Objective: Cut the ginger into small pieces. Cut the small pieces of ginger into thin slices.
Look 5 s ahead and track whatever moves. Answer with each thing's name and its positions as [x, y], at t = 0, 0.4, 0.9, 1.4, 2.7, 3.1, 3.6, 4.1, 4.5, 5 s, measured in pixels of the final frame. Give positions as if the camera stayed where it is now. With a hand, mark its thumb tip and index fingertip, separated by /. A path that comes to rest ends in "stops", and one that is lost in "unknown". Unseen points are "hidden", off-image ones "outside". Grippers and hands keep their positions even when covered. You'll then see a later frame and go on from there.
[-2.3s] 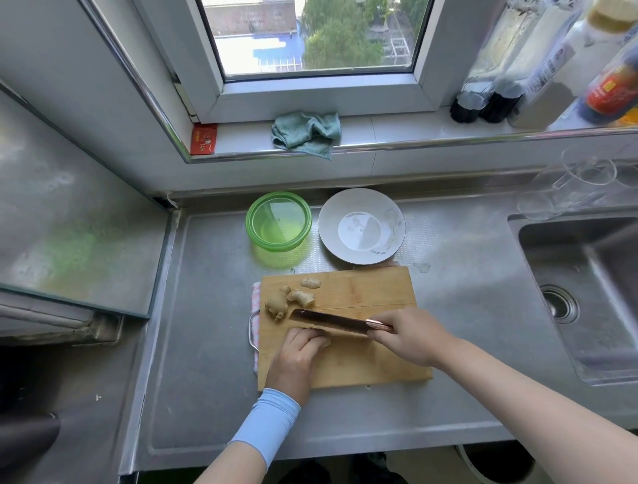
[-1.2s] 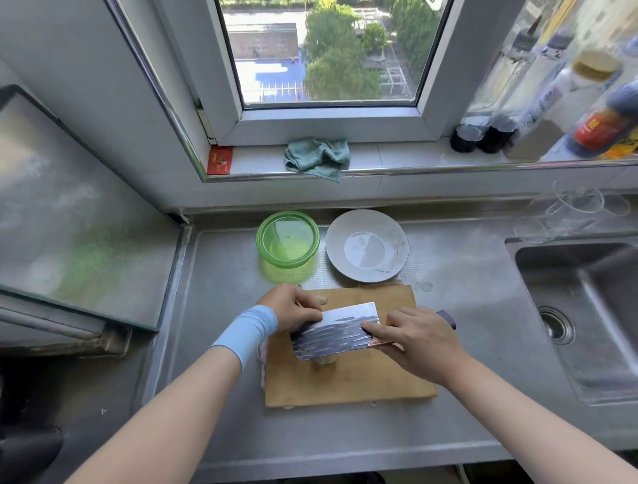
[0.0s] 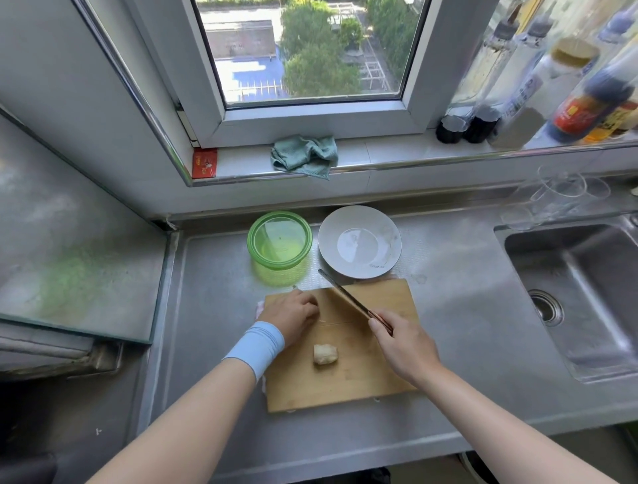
steel cleaver: [346, 294] [359, 293] [363, 291] [352, 284] [377, 307] [372, 306] [361, 292] [355, 291] [352, 297] [361, 304]
short thick ginger piece: [325, 354] [328, 355] [354, 336] [353, 336] [352, 336] [358, 345] [346, 347] stops
tiny ginger nub: hidden [305, 294] [305, 294] [305, 294] [305, 294] [305, 294] [281, 290] [269, 288] [270, 295] [282, 299]
left hand: [315, 316]/[317, 314] [325, 369]/[329, 346] [358, 338]/[349, 323] [288, 283]/[283, 291] [349, 351]/[346, 334] [346, 342]/[358, 333] [295, 308]/[295, 302] [280, 291]/[282, 283] [284, 297]/[286, 297] [337, 357]/[350, 347]
right hand: [373, 318]/[368, 312] [387, 320]/[381, 313] [393, 318]/[386, 312] [383, 306]/[377, 302] [406, 333]/[408, 347] [401, 331]/[396, 333] [390, 316]/[386, 318] [385, 314]/[382, 321] [381, 320]/[377, 321] [386, 330]/[383, 316]

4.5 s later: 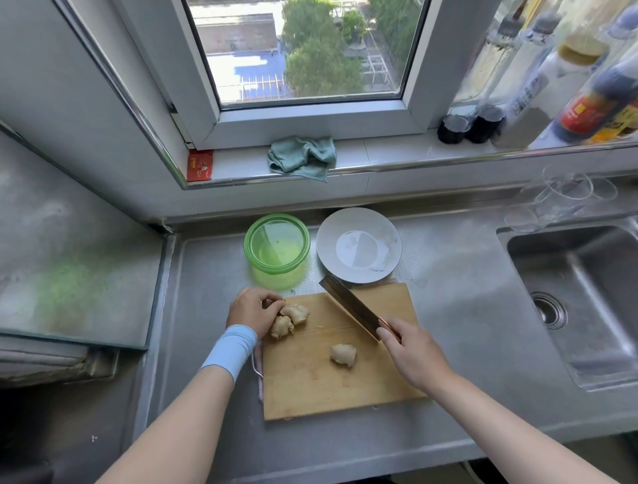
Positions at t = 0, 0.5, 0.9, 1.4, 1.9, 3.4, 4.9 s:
steel cleaver: [350, 303] [359, 311] [364, 316] [356, 339] [347, 350] [355, 359] [348, 351]
tiny ginger nub: [266, 302] [279, 305] stops
left hand: [281, 303]/[283, 302] [334, 366]/[347, 355] [348, 372]/[347, 358] [351, 363]/[352, 360] [349, 371]/[350, 369] [344, 379]/[350, 366] [351, 365]/[352, 367]
right hand: [380, 327]/[376, 328] [385, 338]/[382, 324] [388, 341]/[390, 339] [391, 358]/[380, 338] [386, 369]/[372, 354] [397, 379]/[382, 366] [387, 367]/[376, 361]

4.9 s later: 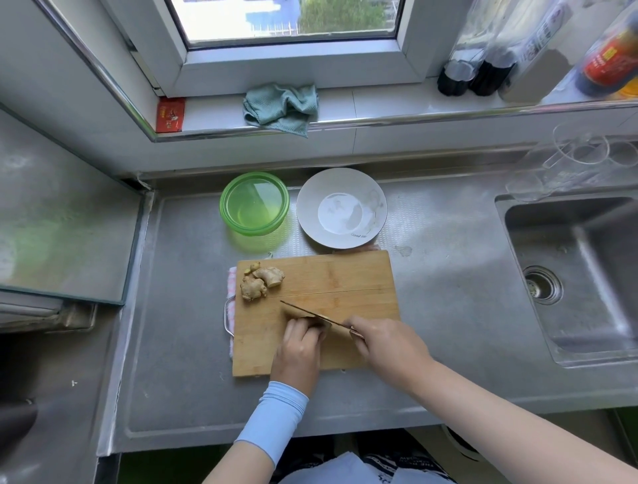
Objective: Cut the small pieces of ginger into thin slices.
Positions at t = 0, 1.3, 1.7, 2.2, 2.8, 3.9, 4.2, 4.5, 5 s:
steel cleaver: [316, 315] [323, 322] [318, 319] [312, 314] [330, 329] [317, 323] [312, 318] [316, 323] [329, 330]
small round ginger slice: hidden hidden hidden hidden hidden [332, 301] [307, 248] [287, 238] [287, 238]
left hand: [319, 329]/[321, 331] [316, 339]/[321, 329] [318, 330]/[321, 329] [317, 331]/[321, 330] [313, 342]/[319, 329] [317, 333]/[320, 331] [319, 334]/[320, 331] [315, 341]/[318, 330] [314, 338]/[318, 333]
right hand: [354, 333]/[344, 326] [364, 341]/[356, 338] [357, 335]/[352, 333] [351, 332]/[347, 328] [374, 354]/[359, 343] [360, 338]/[353, 334] [356, 337]/[351, 329] [359, 344]/[355, 342] [376, 355]/[368, 349]

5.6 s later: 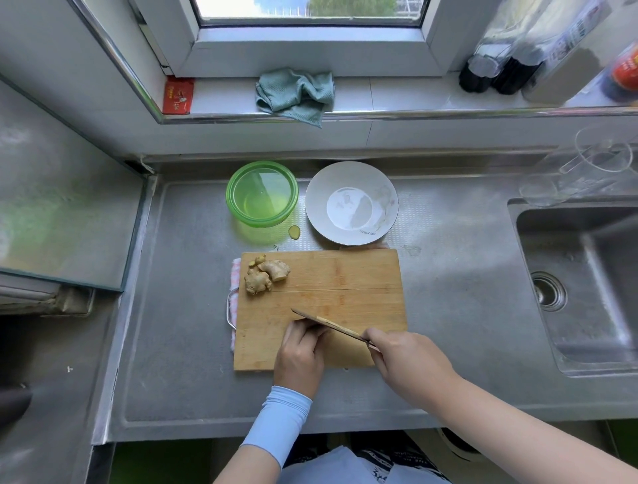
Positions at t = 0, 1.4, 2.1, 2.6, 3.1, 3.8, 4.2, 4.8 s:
steel cleaver: [328, 324] [348, 283] [346, 286] [348, 301] [344, 310] [357, 280] [361, 270] [324, 320]
thin ginger slice: hidden [354, 269] [349, 271] [344, 280] [333, 281] [319, 283] stops
thin ginger slice: hidden [366, 279] [362, 280] [358, 289] [336, 273] [331, 269] stops
left hand: [317, 337]/[321, 329] [292, 239]/[301, 234] [298, 245]/[301, 237] [362, 290]/[363, 277] [331, 268]/[331, 265] [313, 320]/[318, 313] [310, 273]/[313, 257] [319, 340]/[323, 331]
right hand: [372, 343]/[366, 339] [380, 308]/[384, 289] [379, 307]/[381, 288] [376, 317]/[376, 295] [382, 328]/[383, 312] [395, 301]/[395, 312] [399, 293]/[397, 306] [371, 343]/[357, 324]

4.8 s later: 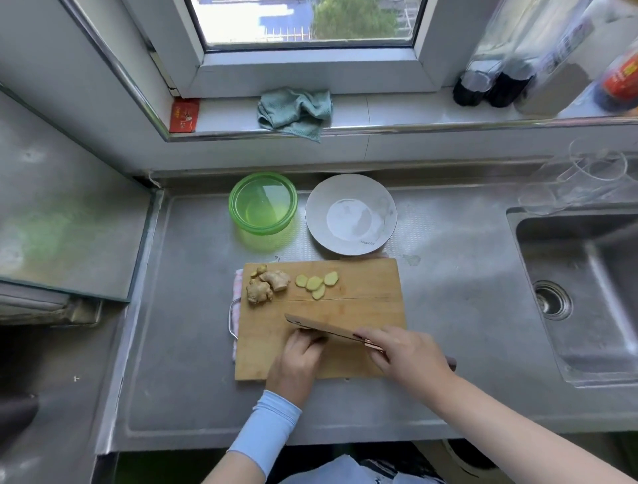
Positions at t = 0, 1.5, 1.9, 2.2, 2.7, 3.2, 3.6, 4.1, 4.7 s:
steel cleaver: [324, 329] [327, 337] [317, 332] [314, 328] [323, 338] [331, 341] [328, 338] [316, 332] [328, 342]
right hand: [370, 353]/[357, 334] [370, 355]/[358, 346] [359, 350]/[350, 340] [356, 344]/[349, 334] [369, 361]/[356, 350] [377, 362]/[364, 353] [371, 355]/[360, 346] [360, 351]/[353, 340] [376, 365]/[364, 357]

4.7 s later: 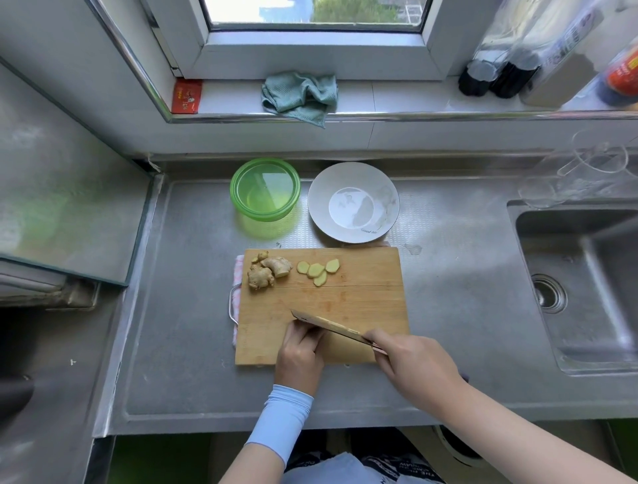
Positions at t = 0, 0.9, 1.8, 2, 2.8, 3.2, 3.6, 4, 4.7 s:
steel cleaver: [330, 326] [334, 327] [323, 323] [331, 328] [331, 327] [317, 321] [324, 326] [334, 330] [327, 328]
right hand: [378, 350]/[366, 341] [380, 346]/[372, 340] [367, 343]/[362, 337] [375, 352]/[377, 346] [374, 345]/[381, 345] [361, 340]/[365, 334] [370, 347]/[376, 343] [382, 356]/[391, 353] [370, 345]/[379, 346]

